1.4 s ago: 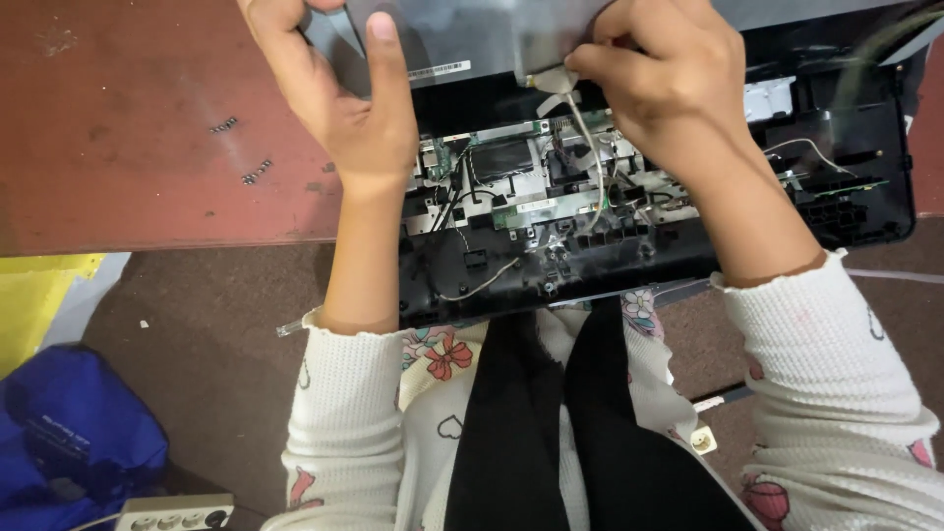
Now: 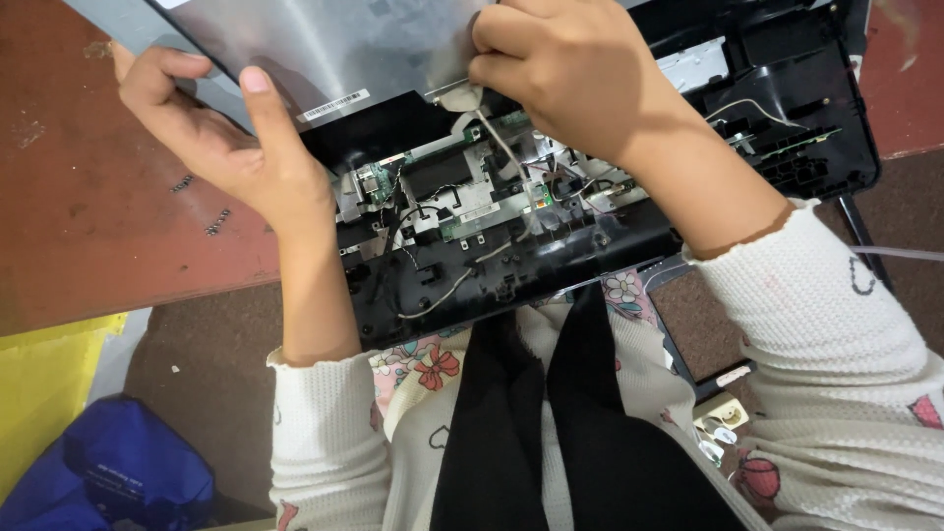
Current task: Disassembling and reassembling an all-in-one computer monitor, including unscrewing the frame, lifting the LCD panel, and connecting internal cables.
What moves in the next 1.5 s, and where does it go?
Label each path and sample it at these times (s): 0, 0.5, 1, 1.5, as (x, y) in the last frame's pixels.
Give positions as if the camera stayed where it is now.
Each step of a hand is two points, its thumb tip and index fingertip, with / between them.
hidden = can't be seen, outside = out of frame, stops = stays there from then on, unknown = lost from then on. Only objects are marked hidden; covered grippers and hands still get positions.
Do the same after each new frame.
gray display cable with connector: (496, 137) (492, 147) (493, 160) (513, 184)
right hand: (503, 62)/(490, 72) (491, 72)/(474, 73) (475, 79)/(469, 80) (451, 96)/(457, 103)

